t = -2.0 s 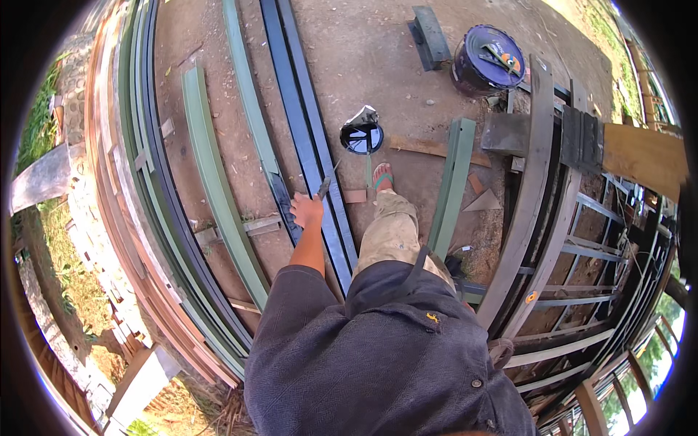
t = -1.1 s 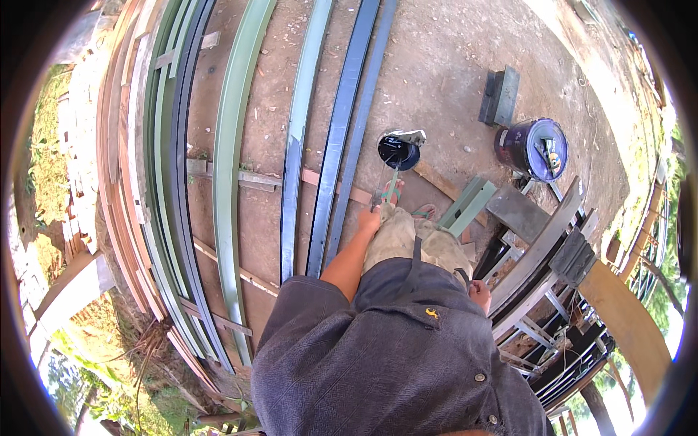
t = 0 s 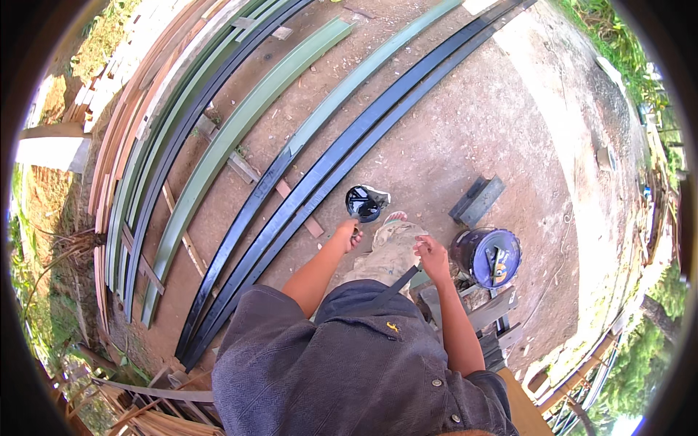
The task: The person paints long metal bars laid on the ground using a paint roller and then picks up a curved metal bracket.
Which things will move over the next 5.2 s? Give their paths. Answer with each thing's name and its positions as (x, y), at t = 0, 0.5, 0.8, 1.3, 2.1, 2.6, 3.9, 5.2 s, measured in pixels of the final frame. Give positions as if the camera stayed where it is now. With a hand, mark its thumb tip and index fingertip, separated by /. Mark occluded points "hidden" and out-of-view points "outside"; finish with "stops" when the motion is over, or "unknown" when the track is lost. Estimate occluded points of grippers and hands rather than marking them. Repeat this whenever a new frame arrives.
long-handled paint roller: (358, 219) (378, 208) (389, 206) (395, 193) (392, 172) (396, 158) (321, 150) (353, 107)
left hand: (355, 219)/(357, 227) (379, 209)/(394, 215) (409, 203)/(423, 210) (400, 247)/(406, 243) (447, 209)/(448, 211) (436, 194)/(437, 200) (416, 162)/(408, 175) (442, 160)/(430, 171)
right hand: (420, 244)/(418, 239) (393, 207)/(391, 212) (401, 207)/(398, 205) (417, 187)/(408, 181) (412, 157)/(398, 162) (415, 135)/(406, 138) (357, 145)/(344, 140) (389, 101)/(376, 97)

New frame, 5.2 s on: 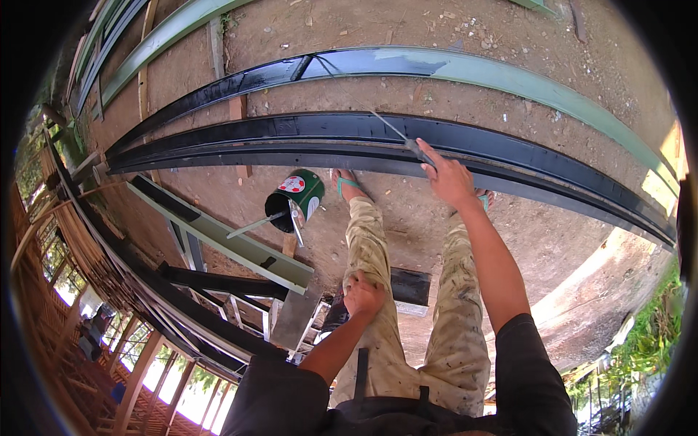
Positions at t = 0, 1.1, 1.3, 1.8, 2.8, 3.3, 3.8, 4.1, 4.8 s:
long-handled paint roller: (377, 116) (518, 119) (490, 102) (326, 78) (379, 56) (573, 113) (586, 165) (617, 176) (638, 205)
left hand: (379, 285)/(361, 275) (378, 285)/(361, 274) (379, 285)/(362, 274) (370, 280)/(357, 273) (359, 272)/(346, 265) (384, 274)/(368, 268) (419, 295)/(404, 289) (420, 296)/(407, 290) (415, 299)/(406, 293)
right hand: (427, 168)/(422, 140) (591, 180)/(587, 156) (573, 158)/(566, 131) (403, 82)/(392, 60) (476, 65)/(458, 39) (633, 175)/(629, 149) (606, 242)/(614, 218) (618, 253)/(629, 231) (624, 259)/(636, 244)

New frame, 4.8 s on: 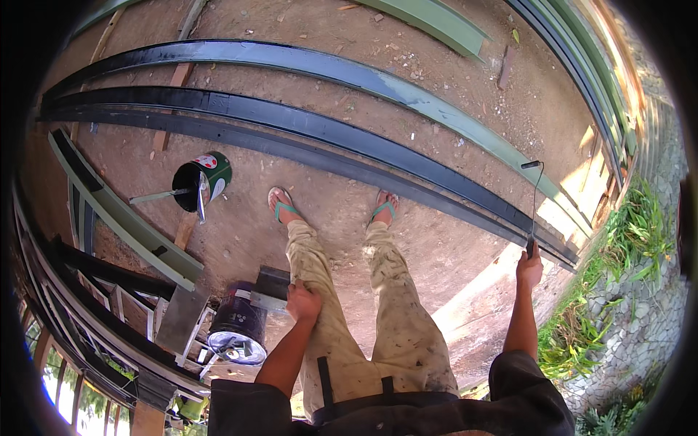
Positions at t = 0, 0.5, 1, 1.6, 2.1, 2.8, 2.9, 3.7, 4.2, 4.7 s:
long-handled paint roller: (534, 207) (417, 152) (319, 98) (397, 112) (456, 145) (331, 93) (338, 92) (283, 72) (166, 67) (222, 60)
left hand: (312, 290)/(303, 284) (311, 290)/(303, 285) (313, 292)/(304, 286) (322, 295)/(311, 289) (326, 297)/(315, 290) (294, 294)/(287, 287) (292, 293)/(285, 285) (282, 288)/(277, 283) (273, 283)/(268, 279) (256, 273)/(250, 271)
right hand: (523, 252)/(534, 239) (444, 218)/(448, 203) (362, 146)/(365, 128) (441, 177)/(442, 159) (475, 215)/(478, 199) (360, 140)/(364, 123) (374, 154)/(379, 136) (326, 121)/(330, 100) (186, 70)/(179, 56) (279, 84)/(261, 67)

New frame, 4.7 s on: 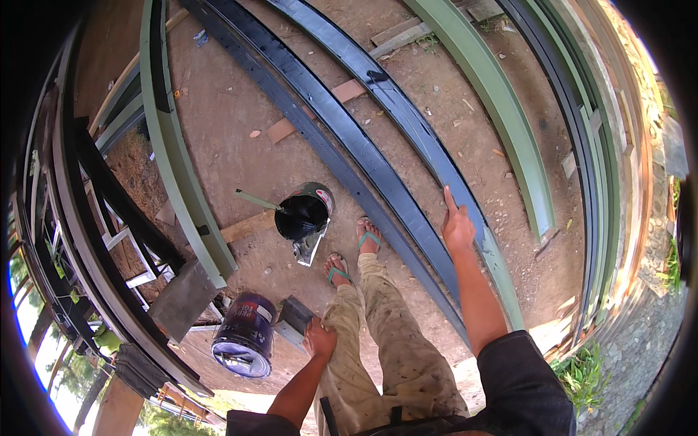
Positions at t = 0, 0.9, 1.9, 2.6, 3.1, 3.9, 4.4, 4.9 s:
long-handled paint roller: (418, 142) (427, 165) (374, 93) (421, 151) (375, 93) (468, 264) (471, 287) (488, 313)
left hand: (330, 328)/(321, 321) (324, 324)/(317, 318) (338, 329)/(332, 324) (367, 337)/(360, 328) (376, 337)/(370, 328) (370, 358)/(368, 348) (376, 368)/(373, 357) (399, 374)/(386, 359)
right hand: (448, 214)/(447, 189) (447, 240)/(447, 218) (400, 151)/(398, 129) (446, 219)/(445, 196) (402, 127)/(403, 115) (469, 309)/(473, 296) (455, 326)/(464, 315) (477, 345)/(484, 335)

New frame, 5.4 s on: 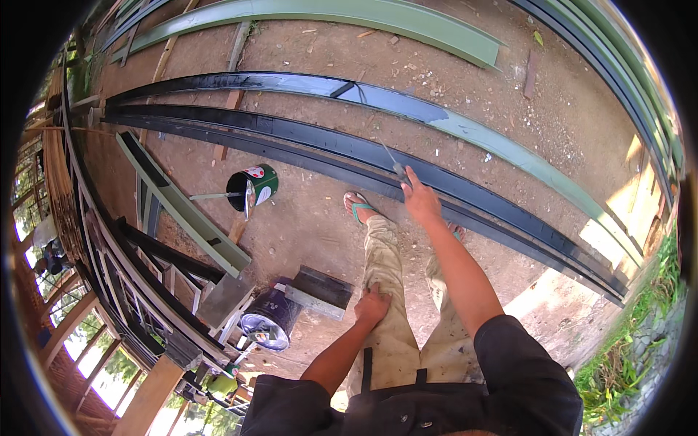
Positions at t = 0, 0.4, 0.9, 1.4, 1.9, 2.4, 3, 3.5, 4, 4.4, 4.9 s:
long-handled paint roller: (382, 140) (387, 147) (432, 155) (343, 131) (472, 186) (464, 182) (444, 213) (277, 215) (261, 215) (240, 202) (237, 201)
left hand: (391, 294)/(376, 281) (381, 284)/(370, 276) (376, 282)/(367, 272) (366, 279)/(358, 268) (371, 284)/(360, 272) (388, 285)/(376, 276) (432, 314)/(430, 308) (322, 324)/(326, 312) (159, 401)/(160, 412) (127, 417)/outside (126, 412)/outside
right hand: (408, 187)/(416, 169) (410, 198)/(417, 180) (457, 216)/(465, 198) (371, 187)/(378, 166) (482, 249)/(490, 231) (474, 247)/(483, 228) (488, 261)/(488, 238) (314, 228)/(311, 207) (283, 225)/(281, 206) (256, 211)/(259, 197) (244, 210)/(250, 199)

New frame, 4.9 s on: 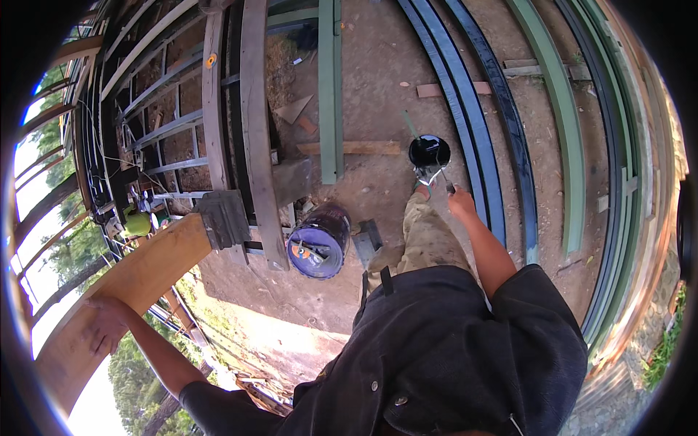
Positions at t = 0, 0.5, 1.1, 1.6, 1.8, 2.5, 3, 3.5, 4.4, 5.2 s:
left hand: (84, 293)/(81, 339) (86, 288)/(82, 340) (89, 281)/(81, 329) (91, 281)/(82, 324) (90, 278)/(82, 320) (90, 272)/(80, 311) (91, 274)/(81, 314) (92, 276)/(83, 316) (89, 273)/(80, 315) (86, 284)/(79, 328)
right hand: (449, 194)/(453, 188) (449, 195)/(454, 185) (450, 197)/(452, 185) (456, 193)/(453, 182) (457, 190)/(455, 180) (452, 181)/(452, 178) (449, 172)/(450, 172) (461, 184)/(457, 174) (464, 184)/(459, 172) (457, 199)/(460, 186)

